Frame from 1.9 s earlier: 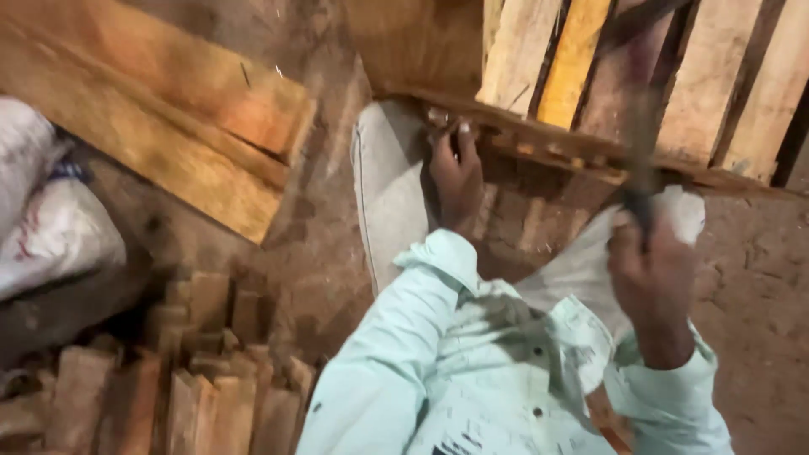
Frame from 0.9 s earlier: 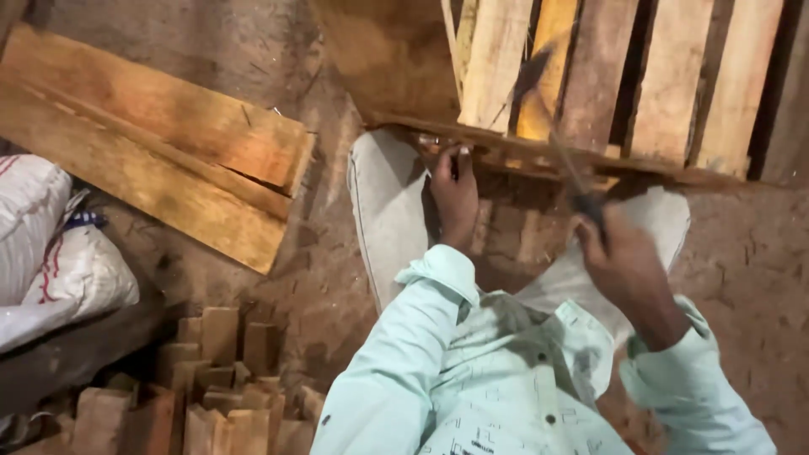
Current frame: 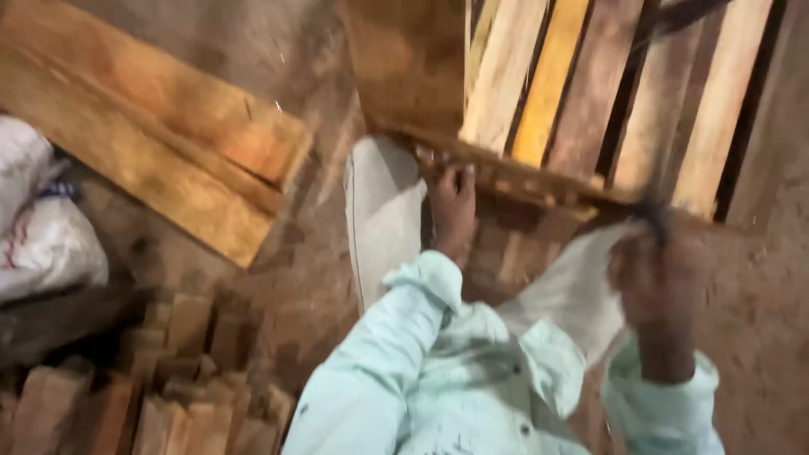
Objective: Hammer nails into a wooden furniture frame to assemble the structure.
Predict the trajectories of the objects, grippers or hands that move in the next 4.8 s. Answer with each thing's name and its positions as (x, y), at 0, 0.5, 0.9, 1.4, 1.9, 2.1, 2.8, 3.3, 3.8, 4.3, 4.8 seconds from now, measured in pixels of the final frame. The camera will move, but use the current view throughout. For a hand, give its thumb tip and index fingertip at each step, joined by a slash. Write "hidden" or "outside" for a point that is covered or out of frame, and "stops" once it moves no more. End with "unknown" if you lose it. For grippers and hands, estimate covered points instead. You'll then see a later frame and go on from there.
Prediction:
hammer with wooden handle and black grip: (662, 133) (742, 201) (760, 230) (706, 212) (536, 164) (731, 224) (534, 183) (535, 178) (541, 196) (528, 190) (519, 170)
left hand: (467, 163)/(466, 163) (473, 169)/(471, 169) (479, 164)/(478, 163) (474, 164)/(471, 165) (462, 162)/(457, 160) (465, 160)/(463, 159) (449, 169)/(429, 148) (466, 153)/(447, 139) (479, 123)/(483, 105) stops
right hand: (637, 233)/(625, 235) (672, 225)/(661, 232) (666, 220)/(650, 228) (608, 235)/(608, 227) (578, 235)/(574, 218) (740, 216)/(701, 202) (550, 251)/(564, 236) (537, 245)/(552, 243) (532, 258)/(534, 264) (527, 257)/(540, 252) (525, 245)/(541, 244)

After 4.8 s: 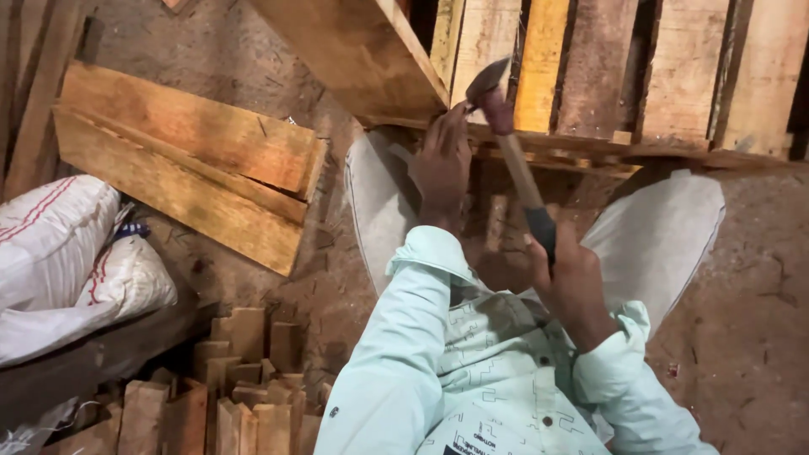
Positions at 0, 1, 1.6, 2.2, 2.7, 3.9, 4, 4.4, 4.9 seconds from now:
hammer with wooden handle and black grip: (516, 164) (510, 168) (605, 143) (567, 126) (627, 162) (669, 114) (512, 159) (504, 154) (521, 152)
left hand: (465, 120)/(463, 103) (425, 147)/(427, 144) (430, 153)/(434, 149) (429, 154)/(430, 149) (431, 157)/(437, 157) (428, 158)/(434, 154) (426, 157)/(431, 152) (427, 152)/(438, 155) (432, 152)/(441, 150)
right hand: (529, 241)/(548, 237) (524, 243)/(540, 236) (562, 224)/(578, 215) (564, 220)/(575, 215) (544, 231)/(561, 222) (596, 189)/(609, 182) (543, 211)/(554, 194) (540, 211)/(552, 199) (538, 222)/(550, 206)

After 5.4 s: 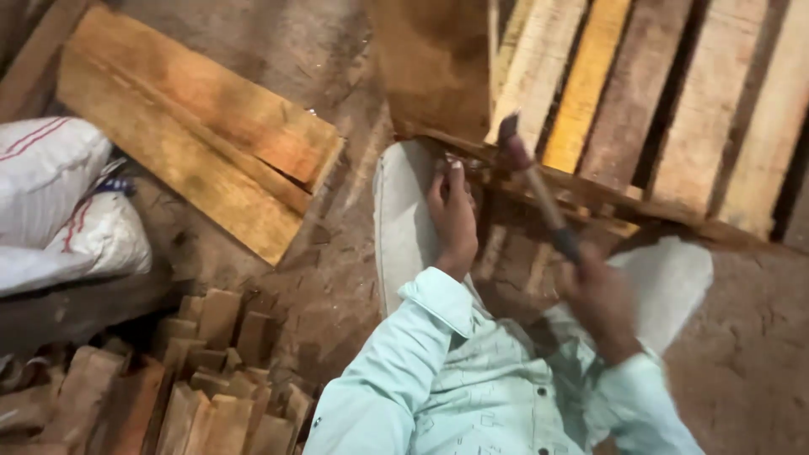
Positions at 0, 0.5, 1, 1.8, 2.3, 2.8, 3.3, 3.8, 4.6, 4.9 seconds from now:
hammer with wooden handle and black grip: (538, 190) (744, 298) (715, 172) (767, 318) (606, 213) (743, 273) (662, 240) (688, 223) (658, 219) (710, 221)
left hand: (458, 162)/(464, 159) (490, 191)/(493, 150) (491, 190)/(489, 142) (509, 184)/(496, 139) (514, 249)/(518, 217) (593, 162)/(601, 150) (613, 156)/(612, 145) (610, 159)/(616, 148) (612, 164)/(618, 153) (605, 159)/(610, 143)
right hand: (571, 257)/(585, 239) (722, 291)/(701, 273) (667, 273)/(650, 276) (703, 301)/(693, 285) (610, 293)/(619, 293) (676, 348)/(673, 340) (640, 307)/(648, 296) (667, 285)/(682, 279) (656, 283)/(666, 277) (686, 292)/(695, 290)

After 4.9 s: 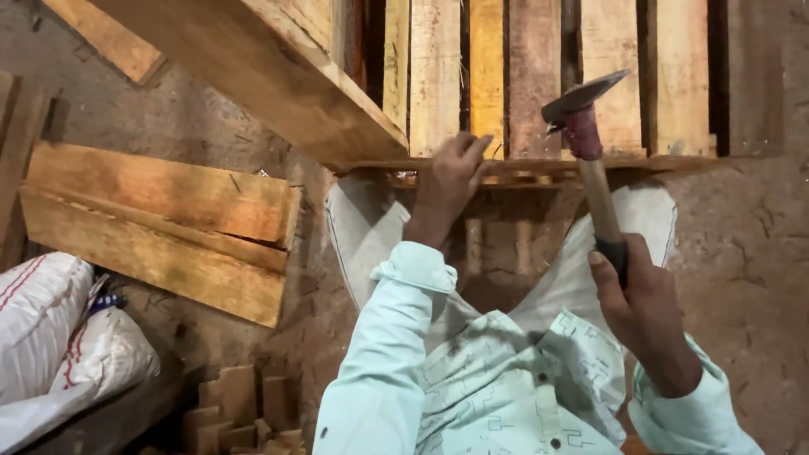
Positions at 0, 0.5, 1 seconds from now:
hammer with wooden handle and black grip: (594, 183) (568, 189) (563, 201)
left hand: (494, 154)/(493, 139) (489, 158)/(489, 132) (501, 166)/(504, 114)
right hand: (596, 255)/(607, 249) (575, 253)/(583, 243) (569, 262)/(578, 258)

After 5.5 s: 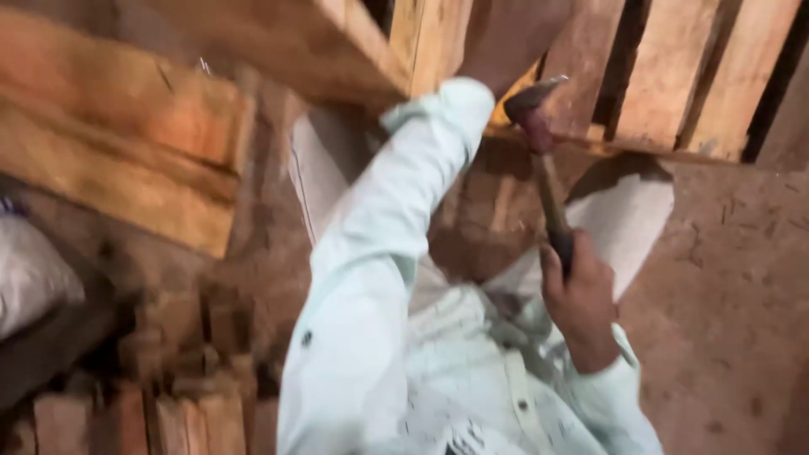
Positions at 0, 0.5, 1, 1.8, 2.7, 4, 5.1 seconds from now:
hammer with wooden handle and black grip: (547, 183) (771, 257) (680, 228) (568, 192) (660, 138) (658, 137) (585, 169)
right hand: (553, 246)/(564, 236) (659, 272)/(660, 243) (592, 254)/(613, 234) (563, 263)/(569, 255) (654, 139)/(641, 147) (644, 153)/(634, 157) (573, 238)/(590, 229)

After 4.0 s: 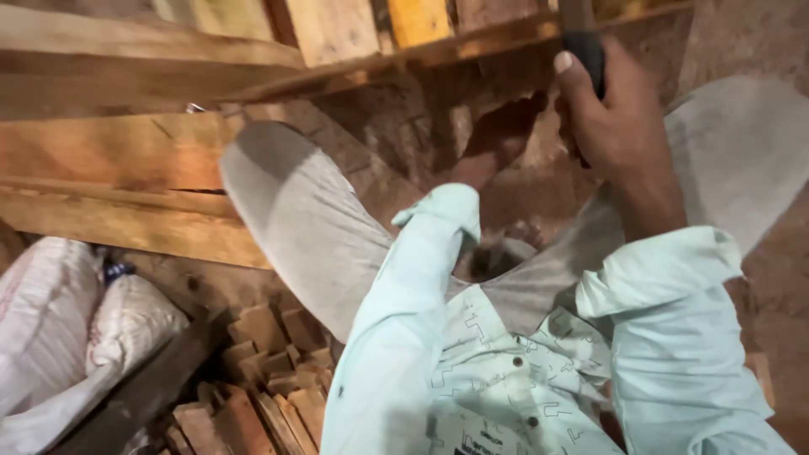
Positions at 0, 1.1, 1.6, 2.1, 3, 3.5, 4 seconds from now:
hammer with wooden handle and black grip: (579, 32) (507, 102) (491, 102) (500, 89) (601, 10) (710, 38) (797, 60)
small metal nail: hidden (438, 42) (418, 55) (428, 34) hidden hidden hidden
left hand: (527, 125)/(537, 105) (428, 43)/(418, 39) (424, 47)/(412, 46) (426, 43)/(412, 47) (310, 90)/outside (314, 94)/(291, 3) (344, 82)/(328, 9)
right hand: (562, 58)/(569, 65) (519, 182)/(539, 166) (516, 183)/(535, 172) (513, 179)/(534, 172) (569, 172)/(585, 171) (574, 188)/(589, 174) (757, 165)/(724, 187)

